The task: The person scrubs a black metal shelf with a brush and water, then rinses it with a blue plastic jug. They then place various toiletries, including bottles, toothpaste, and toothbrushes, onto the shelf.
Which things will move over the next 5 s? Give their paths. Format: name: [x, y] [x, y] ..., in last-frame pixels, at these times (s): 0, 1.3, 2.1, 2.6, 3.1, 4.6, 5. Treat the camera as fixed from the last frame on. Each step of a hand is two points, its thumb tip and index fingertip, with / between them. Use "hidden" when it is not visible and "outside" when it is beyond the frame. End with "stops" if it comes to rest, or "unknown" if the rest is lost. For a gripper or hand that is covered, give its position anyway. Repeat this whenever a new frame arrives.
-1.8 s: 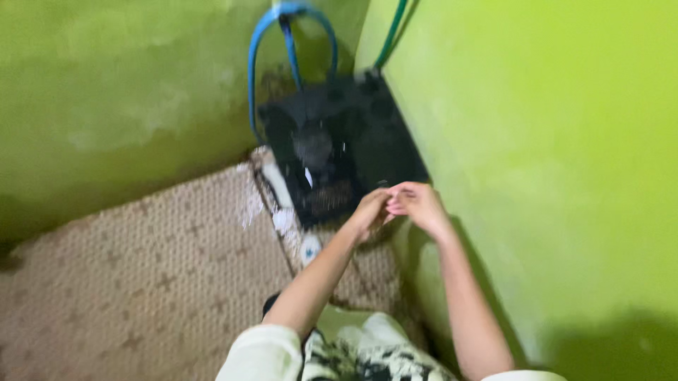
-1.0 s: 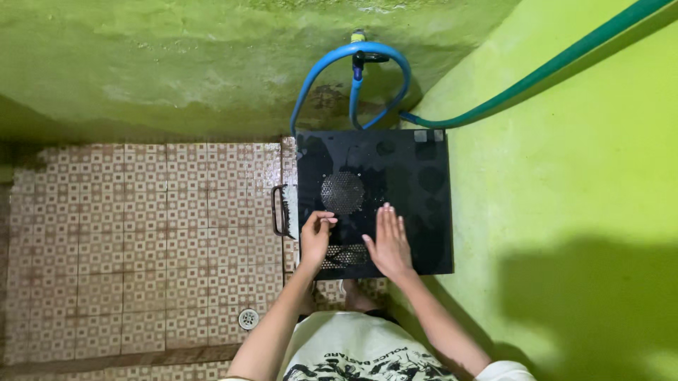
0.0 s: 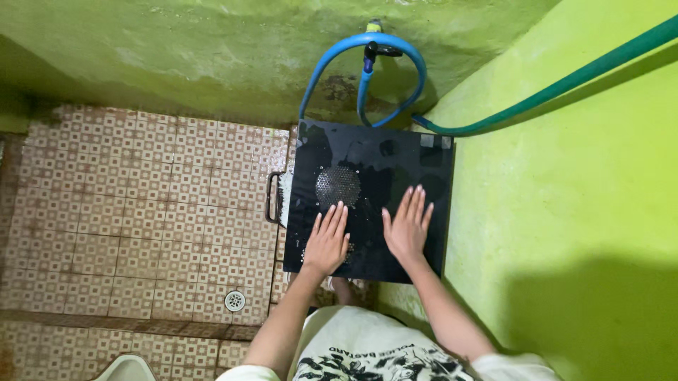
left hand: [348, 235]/[343, 207] [366, 254]/[364, 225] [248, 270]/[238, 245] [282, 258]/[274, 232] [325, 191]/[309, 165] [317, 238]/[304, 213] [301, 266]/[307, 240]
right hand: [385, 210]/[412, 188] [363, 194]/[373, 168] [309, 244]/[317, 218] [326, 238]/[344, 214] [399, 180]/[426, 160] [346, 229]/[351, 200] [315, 248]/[316, 222]

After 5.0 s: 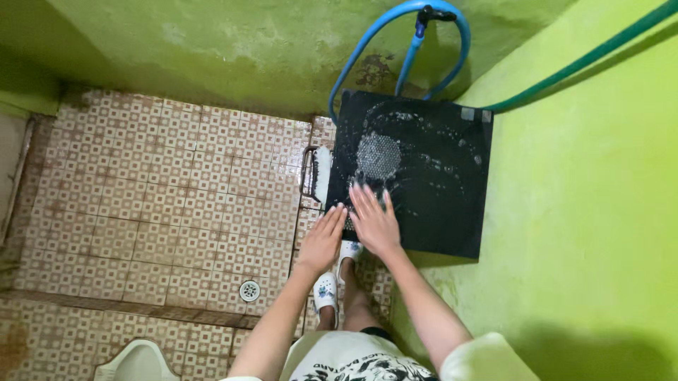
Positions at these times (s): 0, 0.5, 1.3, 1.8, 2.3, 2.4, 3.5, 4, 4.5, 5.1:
black scrub brush with white bristles: [321, 174] [321, 174] [321, 174] [321, 174] [325, 157] [326, 160] [395, 164] [406, 104] [388, 123] [378, 121]
left hand: [337, 235]/[343, 208] [345, 249]/[340, 223] [422, 164]/[416, 136] [385, 159]/[382, 135] [330, 166]/[311, 156] [333, 164]/[311, 154] [363, 149]/[353, 126] [358, 150]/[349, 128] [353, 156]/[346, 129] [346, 152]/[342, 128]
right hand: [352, 214]/[354, 188] [352, 236]/[357, 206] [421, 125]/[434, 98] [385, 115]/[394, 89] [371, 135]/[384, 112] [350, 166]/[351, 142] [393, 179]/[400, 158] [404, 115]/[414, 90] [382, 126]/[392, 111] [372, 121]/[382, 109]

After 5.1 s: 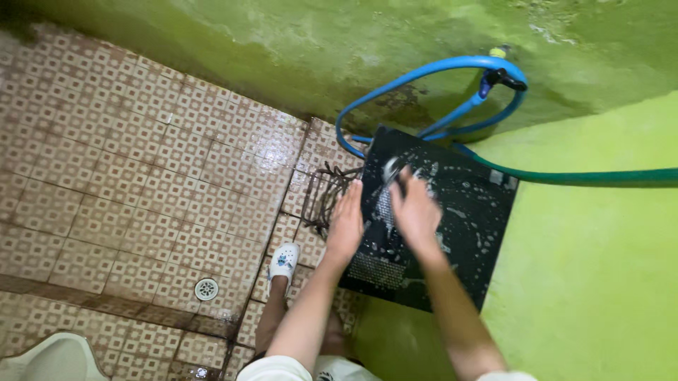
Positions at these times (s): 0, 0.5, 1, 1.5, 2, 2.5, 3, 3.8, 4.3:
black scrub brush with white bristles: [397, 180] [406, 150] [410, 139] [397, 231] [405, 277] [398, 294] [390, 292] [355, 284] [424, 293]
left hand: [356, 208]/[357, 182] [357, 209]/[356, 182] [353, 210]/[352, 185] [347, 223]/[347, 203] [343, 243]/[342, 221] [336, 260]/[336, 244] [334, 256]/[333, 245] [333, 255]/[334, 248] [331, 261]/[329, 253]
right hand: [393, 186]/[405, 172] [399, 162]/[410, 147] [401, 134]/[417, 121] [381, 241]/[395, 225] [391, 281]/[408, 270] [384, 298]/[404, 289] [382, 300]/[400, 289] [346, 296]/[363, 286] [417, 293]/[437, 288]

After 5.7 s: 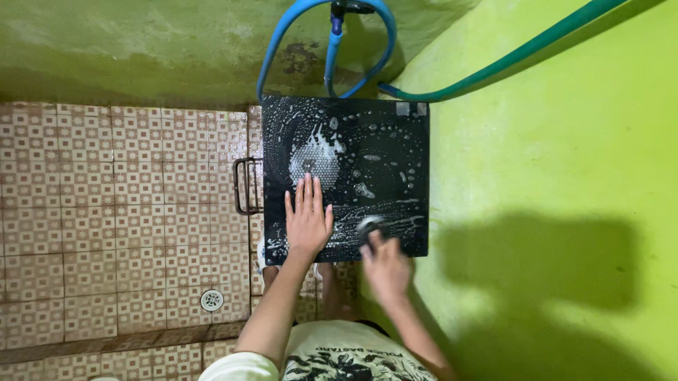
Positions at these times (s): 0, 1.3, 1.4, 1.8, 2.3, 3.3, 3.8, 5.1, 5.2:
black scrub brush with white bristles: [373, 235] [399, 169] [423, 127] [340, 124] [362, 110] [308, 157] [320, 139] [293, 145] [290, 177]
left hand: [329, 206]/[314, 178] [311, 155]/[295, 127] [308, 152]/[292, 126] [308, 152]/[290, 125] [303, 155]/[288, 128] [281, 182]/[273, 154] [277, 182]/[271, 151] stops
right hand: [366, 251]/[379, 235] [394, 178]/[408, 178] [412, 134]/[433, 122] [339, 137]/[352, 125] [355, 117]/[369, 110] [304, 169]/[317, 152] [310, 151]/[323, 137] [288, 157]/[297, 137] [284, 185]/[292, 166]

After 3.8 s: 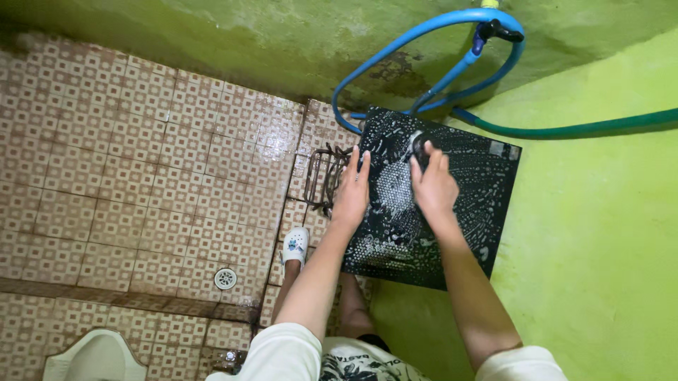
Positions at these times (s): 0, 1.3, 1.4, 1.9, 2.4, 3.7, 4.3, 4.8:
black scrub brush with white bristles: [423, 153] [395, 153] [387, 185] [431, 127] [381, 200] [374, 148] [343, 238] [341, 241]
left hand: [361, 184]/[366, 153] [362, 180]/[367, 152] [361, 181]/[366, 153] [361, 179]/[365, 150] [357, 179]/[363, 150] [350, 176]/[355, 148] [316, 192]/[322, 181] [325, 218]/[334, 205]
right hand: [410, 163]/[424, 152] [387, 164]/[401, 147] [379, 191]/[393, 174] [425, 136]/[444, 124] [372, 210]/[384, 192] [373, 159]/[383, 139] [337, 255]/[342, 234] [335, 254]/[347, 233]

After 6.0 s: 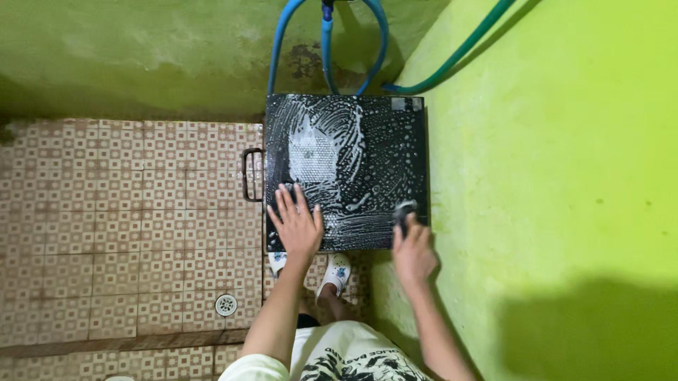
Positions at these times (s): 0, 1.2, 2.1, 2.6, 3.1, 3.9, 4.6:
black scrub brush with white bristles: [406, 220] [412, 70] [327, 133] [340, 128] [374, 172] [295, 125] [430, 137]
left hand: [316, 206]/[293, 184] [333, 129]/[333, 104] [313, 132]/[302, 107] [287, 178]/[275, 153] [271, 191]/[260, 168] [285, 152]/[275, 129] [321, 134]/[313, 104]
right hand: [394, 230]/[414, 218] [400, 71]/[420, 64] [322, 142]/[337, 128] [334, 133]/[352, 123] [365, 180]/[381, 167] [290, 137]/[298, 116] [419, 131]/[443, 129]

